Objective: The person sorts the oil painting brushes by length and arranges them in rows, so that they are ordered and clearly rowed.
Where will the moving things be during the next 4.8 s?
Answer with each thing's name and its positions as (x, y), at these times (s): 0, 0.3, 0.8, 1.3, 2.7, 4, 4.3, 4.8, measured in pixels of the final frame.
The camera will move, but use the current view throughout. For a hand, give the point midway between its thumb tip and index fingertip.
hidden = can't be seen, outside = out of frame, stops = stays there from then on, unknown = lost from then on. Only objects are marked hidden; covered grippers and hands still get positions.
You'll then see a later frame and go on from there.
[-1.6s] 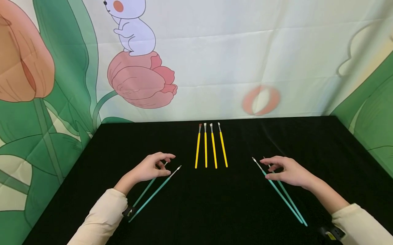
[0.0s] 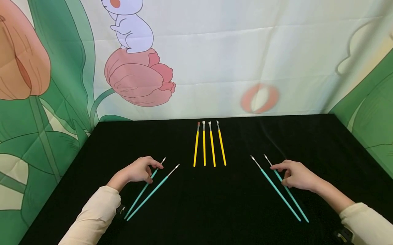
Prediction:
long teal paintbrush: (147, 185) (146, 185) (144, 183) (148, 179) (158, 181) (171, 189) (172, 194) (179, 199)
left hand: (161, 171) (160, 170) (160, 166) (163, 159) (173, 157) (181, 163) (183, 166) (188, 172)

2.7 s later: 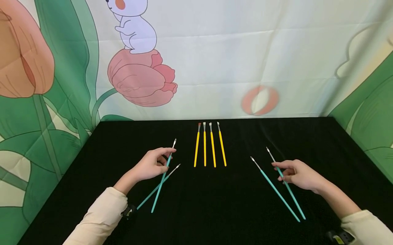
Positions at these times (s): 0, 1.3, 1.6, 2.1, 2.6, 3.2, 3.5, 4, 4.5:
long teal paintbrush: (164, 176) (174, 185) (175, 189) (183, 195) (188, 201) (189, 206) stops
long teal paintbrush: (286, 183) (284, 184) (283, 184) (280, 182) (279, 182) (275, 184) (274, 186) (269, 188) (262, 190)
left hand: (174, 156) (182, 163) (183, 166) (189, 171) (193, 177) (195, 181) stops
right hand: (270, 167) (270, 168) (270, 168) (267, 166) (266, 166) (263, 166) (261, 167) (257, 170) (251, 172)

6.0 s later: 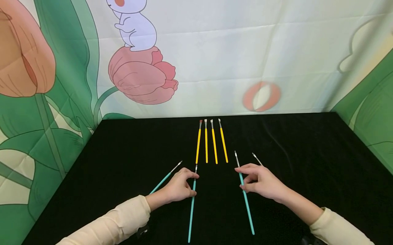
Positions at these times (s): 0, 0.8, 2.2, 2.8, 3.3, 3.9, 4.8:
long teal paintbrush: (244, 193) (235, 197) (220, 202) (213, 203) (210, 203) stops
right hand: (236, 174) (226, 176) (214, 181) (208, 182) (205, 183) (207, 182) (223, 177)

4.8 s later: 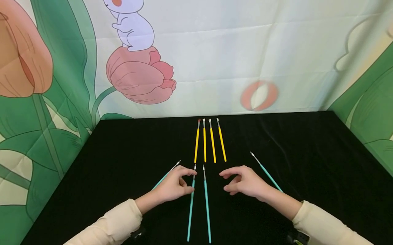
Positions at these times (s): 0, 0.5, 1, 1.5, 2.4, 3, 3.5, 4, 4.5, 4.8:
long teal paintbrush: (155, 187) (155, 187) (155, 187) (155, 187) (155, 187) (156, 188) (155, 188) (161, 185) (165, 186) (169, 186)
left hand: (195, 176) (191, 174) (185, 174) (180, 173) (171, 175) (168, 175) (168, 173) (171, 169) (175, 169) (177, 170)
right hand: (221, 176) (229, 176) (237, 173) (245, 172) (255, 171) (260, 172) (261, 169) stops

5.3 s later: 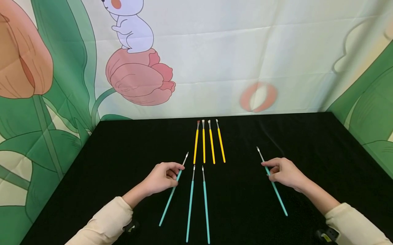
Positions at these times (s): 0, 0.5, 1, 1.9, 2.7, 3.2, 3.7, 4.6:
long teal paintbrush: (174, 189) (181, 191) (183, 191) (197, 196) (208, 202) (213, 204) (214, 204) hidden
long teal paintbrush: (272, 181) (271, 181) (273, 181) (271, 181) (268, 180) (265, 181) (255, 190) hidden
left hand: (182, 172) (187, 173) (191, 173) (201, 177) (210, 182) (214, 184) (215, 185) unknown
right hand: (260, 167) (259, 167) (260, 167) (259, 166) (256, 166) (254, 167) (244, 174) unknown

